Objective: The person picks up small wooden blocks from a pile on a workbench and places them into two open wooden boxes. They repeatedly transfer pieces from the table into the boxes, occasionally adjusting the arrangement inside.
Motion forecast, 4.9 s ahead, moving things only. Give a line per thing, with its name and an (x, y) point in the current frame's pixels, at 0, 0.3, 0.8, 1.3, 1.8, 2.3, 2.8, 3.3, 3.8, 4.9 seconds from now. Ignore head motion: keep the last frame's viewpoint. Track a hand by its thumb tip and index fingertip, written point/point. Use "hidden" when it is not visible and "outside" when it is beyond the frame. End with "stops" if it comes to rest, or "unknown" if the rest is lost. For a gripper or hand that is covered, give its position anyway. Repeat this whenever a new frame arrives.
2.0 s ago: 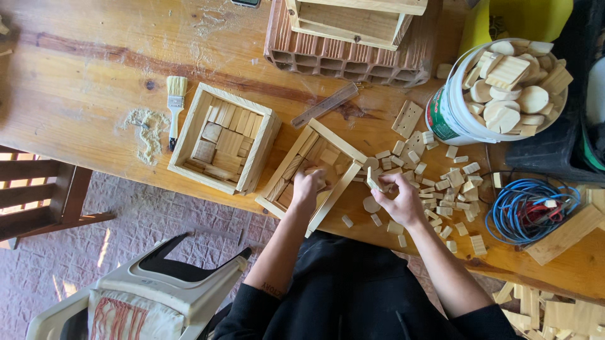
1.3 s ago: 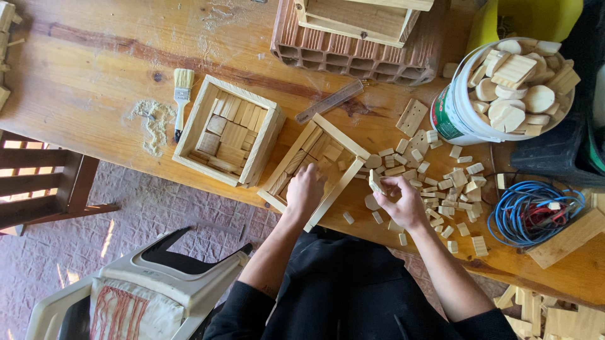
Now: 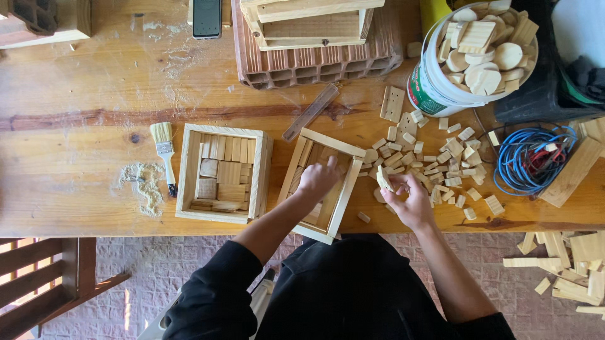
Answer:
flat grained wooden tile: (384, 179) (381, 179) (374, 179) (367, 180) (361, 182) (355, 184) (356, 184) (353, 186) (348, 190) (342, 194)
square wooden block: (333, 162) (330, 160) (322, 172) (316, 179) (310, 175) stops
left hand: (332, 172)/(333, 173) (327, 168)/(324, 156) (326, 188)/(324, 163) (317, 198)/(315, 186) (317, 211)/(321, 198) (317, 203)/(320, 199) (307, 198)/(307, 191) (318, 195)/(310, 188) (313, 205)/(311, 197) (313, 195)/(311, 192)
right hand: (383, 190)/(390, 179) (379, 191)/(388, 179) (372, 192)/(379, 180) (367, 192)/(373, 180) (361, 194)/(367, 181) (355, 195)/(360, 181) (358, 197)/(364, 182) (352, 198)/(358, 184) (348, 202)/(354, 187) (343, 206)/(347, 191)

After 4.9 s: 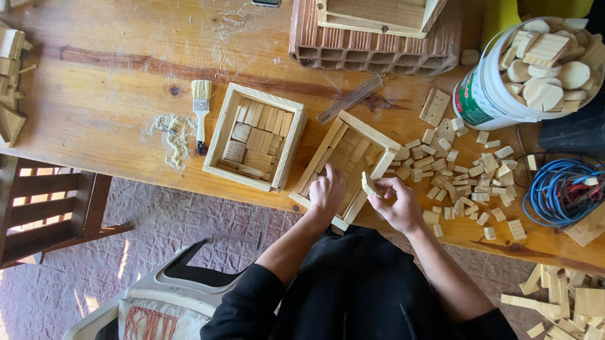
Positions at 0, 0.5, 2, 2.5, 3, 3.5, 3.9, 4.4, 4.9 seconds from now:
flat grained wooden tile: (369, 185) (358, 180) (405, 182) (375, 174) (364, 171) (384, 193) (403, 220) (400, 217) (327, 189)
rectangular wooden tile: hidden hidden hidden hidden (251, 155) (298, 151) (364, 163) (362, 157) (363, 157)
left hand: (336, 183)/(335, 179) (262, 148)/(247, 138) (361, 194)/(348, 188) (336, 194)/(342, 192) (249, 155)/(259, 147) (292, 144)/(291, 143) (360, 162)/(360, 158) (358, 160)/(356, 153) (313, 161)/(330, 168)
right hand: (367, 196)/(374, 183) (359, 191)/(365, 176) (397, 191)/(410, 186) (367, 185)/(378, 174) (358, 179)/(369, 171) (374, 202)/(388, 198) (390, 230)/(405, 228) (392, 229)/(407, 224) (322, 193)/(330, 185)

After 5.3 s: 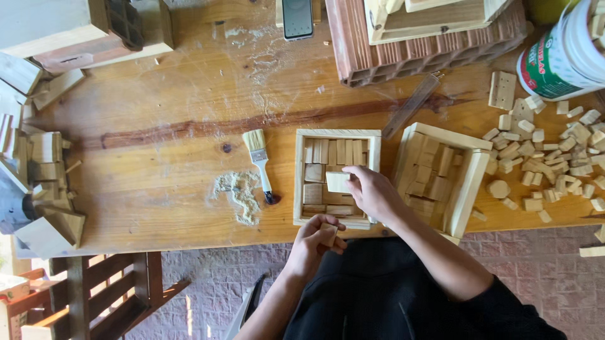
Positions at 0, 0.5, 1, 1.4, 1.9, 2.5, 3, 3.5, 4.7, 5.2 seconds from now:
small square wooden tile: (327, 235) (300, 223) (372, 214) (431, 177) stops
round wooden disc: (498, 189) (498, 189) (498, 189) (498, 189) (498, 189) (498, 189) (498, 189) (498, 189) (504, 193) (534, 182)
small flat wooden block: hidden hidden hidden hidden hidden (512, 201) (482, 211) hidden hidden hidden
handful of small wooden blocks: hidden hidden hidden hidden hidden hidden hidden hidden (570, 151) (592, 153)
left hand: (332, 230)/(336, 222) (285, 204)/(308, 202) (353, 205)/(355, 192) (444, 212)/(439, 202) (520, 209)/(512, 207) (523, 183)/(536, 191) (499, 196)/(500, 201) (498, 197)/(495, 193) (497, 175)/(508, 181) (526, 167)/(535, 171)
right hand: (348, 182)/(344, 171) (331, 178)/(336, 174) (370, 226)/(375, 198) (445, 198)/(450, 177) (525, 210)/(522, 199) (527, 211)/(531, 189) (508, 168)/(515, 160) (520, 179)/(523, 171) (571, 151)/(572, 147) (588, 155)/(597, 152)

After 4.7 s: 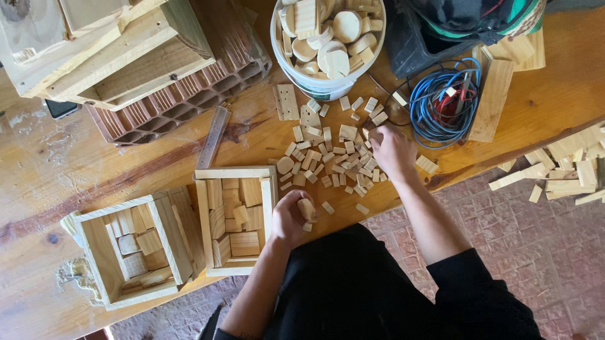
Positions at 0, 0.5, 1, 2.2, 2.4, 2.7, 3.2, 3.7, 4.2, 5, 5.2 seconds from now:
round wooden disc: (307, 209) (327, 192) (324, 191) (324, 198) (323, 205) (318, 216) (314, 219) (313, 220) (314, 206) (278, 232) (247, 247)
handful of small wooden blocks: (373, 140) (367, 148) (423, 168) (341, 178) (328, 193) (322, 204) (318, 206) (318, 206) (319, 199) (278, 224) (244, 233)
bunch of small wooden cubes: hidden hidden hidden hidden hidden hidden (368, 113) (371, 122) (323, 184) (265, 214) (229, 224)
left hand: (297, 193)/(308, 196) (315, 180)/(326, 180) (321, 178)/(325, 180) (316, 186)/(323, 185) (318, 176)/(334, 178) (309, 186)/(324, 193) (306, 188)/(322, 194) (307, 189)/(323, 195) (300, 180)/(321, 181) (254, 210)/(281, 207) (224, 220)/(241, 218)
right hand: (372, 141)/(376, 135) (362, 153)/(373, 146) (414, 164)/(418, 156) (343, 186)/(347, 173) (326, 208)/(330, 185) (381, 132)/(374, 115) (384, 121)/(374, 107) (368, 137)/(378, 111) (325, 196)/(325, 174) (263, 224)/(259, 207) (229, 237)/(226, 218)

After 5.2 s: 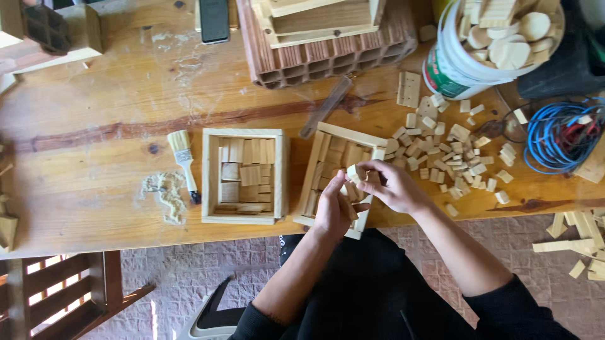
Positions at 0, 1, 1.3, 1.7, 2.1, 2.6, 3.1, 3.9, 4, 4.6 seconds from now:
round wooden disc: (347, 207) hidden hidden hidden hidden hidden (251, 194) hidden hidden hidden
handful of small wooden blocks: (353, 192) (242, 183) (234, 178) (241, 177) (247, 176) (256, 175) (257, 178) (262, 177) (264, 179) (271, 179)
bunch of small wooden cubes: (357, 174) (288, 175) (291, 174) (289, 173) (291, 174) (293, 175) (296, 179) stops
left hand: (340, 173)/(352, 178) (248, 194)/(256, 185) (233, 177)/(238, 168) (241, 187)/(243, 184) (243, 189)/(243, 186) (266, 183)/(264, 175) (261, 165)/(267, 159) (260, 170)/(267, 166) (259, 182)/(264, 174) (272, 181)/(271, 177)
right hand: (356, 185)/(354, 169) (280, 185)/(290, 172) (281, 184)/(291, 171) (280, 182)/(288, 167) (284, 184)/(293, 170) (285, 184)/(295, 171) (286, 187)/(296, 175) (291, 192)/(302, 179) stops

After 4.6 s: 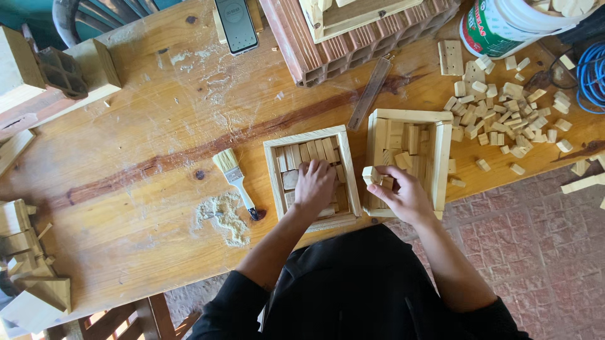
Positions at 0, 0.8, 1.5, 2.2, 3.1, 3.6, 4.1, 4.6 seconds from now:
bunch of small wooden cubes: (374, 177) (370, 185) (378, 185) (363, 178) (364, 181) (349, 195) (339, 195) hidden
left hand: (332, 182)/(330, 178) (340, 190)/(339, 186) (332, 192)/(337, 185) (331, 198)/(331, 197) (336, 191)/(335, 193) (335, 195)/(342, 187) (345, 208)/(340, 196) (342, 202)/(335, 203)
right hand: (369, 185)/(373, 169) (355, 192)/(356, 176) (359, 192)/(370, 180) (355, 187)/(356, 167) (358, 192)/(358, 172) (346, 209)/(346, 189) (346, 212)/(352, 198) (368, 190)/(370, 187)

